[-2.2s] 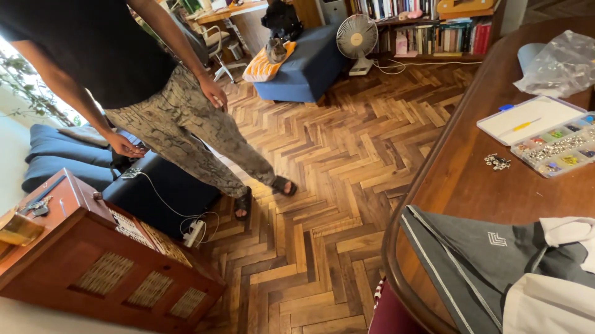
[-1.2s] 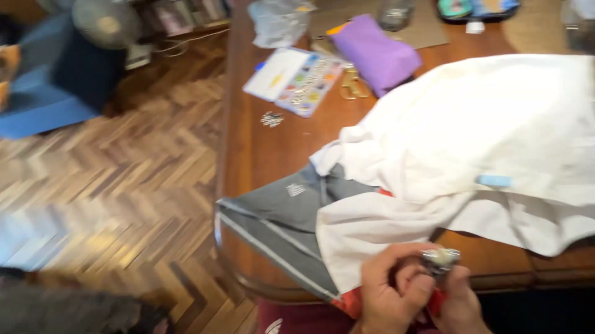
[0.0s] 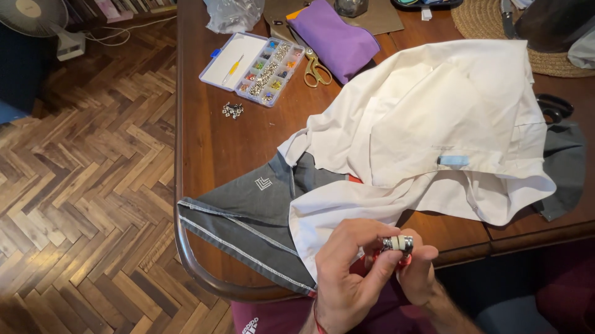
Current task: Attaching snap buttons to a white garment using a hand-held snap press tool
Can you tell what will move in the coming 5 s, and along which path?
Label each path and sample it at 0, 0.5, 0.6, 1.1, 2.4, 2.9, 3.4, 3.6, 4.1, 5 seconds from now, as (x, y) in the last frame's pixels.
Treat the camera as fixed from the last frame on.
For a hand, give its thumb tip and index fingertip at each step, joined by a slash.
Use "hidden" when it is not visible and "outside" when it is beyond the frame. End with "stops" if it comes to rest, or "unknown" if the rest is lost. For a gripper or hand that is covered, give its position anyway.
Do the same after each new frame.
red-handled snap press pliers: (395, 251) (392, 251) (393, 252) (393, 267) (373, 229) (397, 223) (381, 224) (378, 225) (379, 222) (369, 228)
left hand: (397, 249)/(393, 231) (400, 250)/(393, 231) (404, 251)/(397, 230) (413, 278)/(406, 253) (367, 246)/(353, 222) (432, 303)/(379, 236) (376, 241)/(367, 225) (373, 242)/(368, 225) (375, 247)/(367, 241) (361, 248)/(351, 232)
right hand: (435, 254)/(375, 264) (425, 247)/(389, 264) (424, 245)/(398, 263) (438, 266)/(387, 278) (392, 232)/(382, 237) (430, 230)/(387, 226) (417, 225)/(376, 232) (413, 226)/(372, 233) (416, 226)/(375, 230) (414, 229)/(353, 206)

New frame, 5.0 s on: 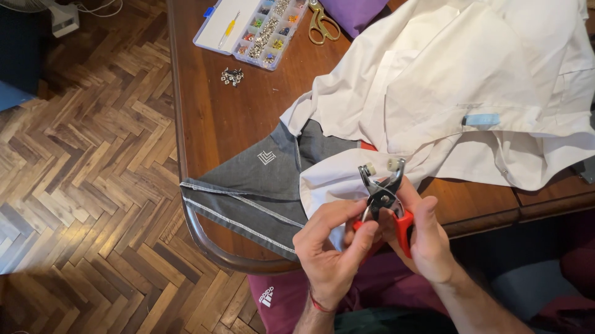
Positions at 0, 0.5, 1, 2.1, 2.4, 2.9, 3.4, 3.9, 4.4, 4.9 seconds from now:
red-handled snap press pliers: (382, 200) (389, 200) (400, 206) (394, 225) (391, 227) (390, 230) (385, 232) (372, 246) (372, 248) (371, 251)
left hand: (373, 222)/(362, 205) (383, 234)/(361, 222) (405, 234)/(380, 221) (397, 236)/(372, 234) (399, 237)/(372, 236) (398, 238)/(370, 238) (390, 240)/(355, 217) (378, 220)/(373, 208) (376, 227)/(366, 213) (372, 233)/(370, 215)
right hand: (433, 201)/(365, 177) (431, 194)/(358, 209) (440, 195)/(367, 221) (437, 224)/(379, 248) (436, 224)/(372, 253) (431, 227)/(361, 247) (417, 220)/(367, 260) (415, 231)/(351, 282) (425, 230)/(345, 280) (423, 232)/(344, 279)

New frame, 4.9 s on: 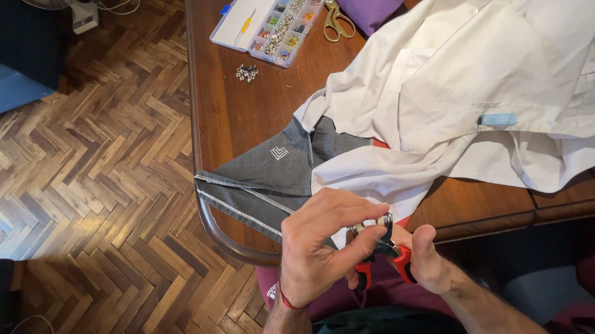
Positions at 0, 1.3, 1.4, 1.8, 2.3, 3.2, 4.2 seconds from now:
red-handled snap press pliers: (382, 246) (393, 240) (397, 245) (428, 289) (427, 270) (433, 268) (438, 301)
left hand: (384, 228)/(382, 210) (384, 234)/(369, 208) (388, 242)/(375, 218) (452, 299)/(422, 254) (428, 317)/(459, 305) (439, 326)/(448, 292) outside/(443, 285)
right hand: (435, 229)/(354, 274) (439, 234)/(365, 262) (444, 247)/(367, 259) (426, 276)/(388, 266) (408, 260)/(399, 240) (372, 256)/(409, 252) (382, 253)/(398, 238)

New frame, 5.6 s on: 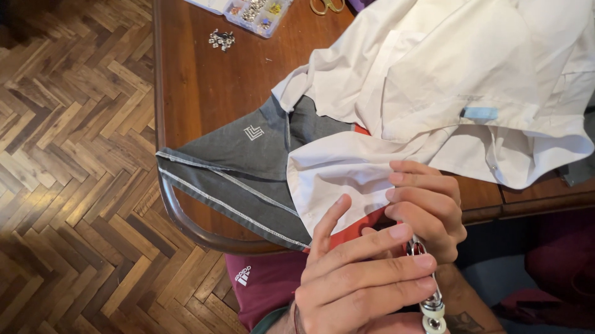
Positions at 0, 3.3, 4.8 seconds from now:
red-handled snap press pliers: (419, 260) (247, 160) (268, 218)
small silver snap piece: hidden outside (308, 268)
left hand: (418, 320)/(419, 269) (237, 174)/(234, 157) (274, 246)/(256, 230)
right hand: (378, 229)/(390, 212) outside (311, 273)/(314, 257)

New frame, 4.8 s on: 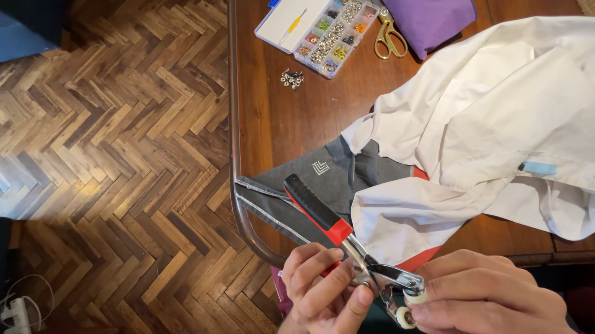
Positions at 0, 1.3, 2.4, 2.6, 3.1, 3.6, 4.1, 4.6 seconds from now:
red-handled snap press pliers: (361, 263) (371, 269) (380, 280) (384, 280) (377, 262) (314, 230) (314, 214) (332, 211)
small silver snap piece: (410, 318) (423, 325) (428, 319) (429, 317) (408, 320) (320, 276) hidden hidden
left hand: (366, 288)/(351, 274) (380, 294)/(365, 278) (386, 306)/(366, 279) (387, 305)/(372, 281) (374, 280)/(371, 283) (324, 242)/(302, 248) (308, 228)/(308, 219) (331, 211)/(333, 222)
right hand: (413, 323)/(415, 310) (424, 325)/(430, 320) (430, 320)/(435, 313) (432, 321)/(430, 288) (423, 324)/(418, 292) (403, 260)/(396, 249) (365, 35)/(362, 29) (336, 32)/(342, 34)

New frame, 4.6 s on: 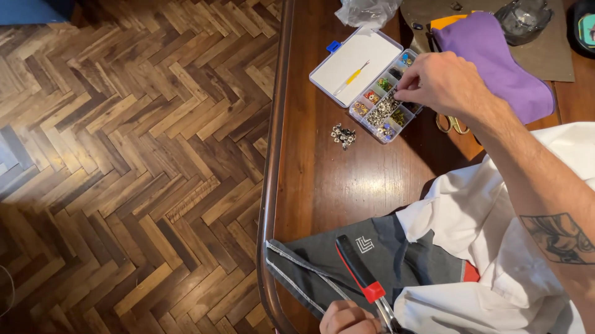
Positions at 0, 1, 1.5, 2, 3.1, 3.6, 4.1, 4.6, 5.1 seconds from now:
red-handled snap press pliers: (383, 311) (392, 314) (394, 315) (395, 317) (395, 315) (390, 323) outside outside outside
small silver snap piece: hidden hidden hidden hidden (403, 77) (485, 198) outside outside hidden
left hand: (382, 311)/(383, 325) (390, 329)/(381, 327) (389, 330)/(382, 327) (391, 330)/(383, 327) (391, 331)/(382, 328) outside outside outside outside
right hand: (399, 94)/(403, 96) (408, 90)/(405, 92) (413, 84)/(410, 92) (408, 87)/(405, 93) (404, 82)/(407, 95) (479, 204)/(494, 195) outside outside outside

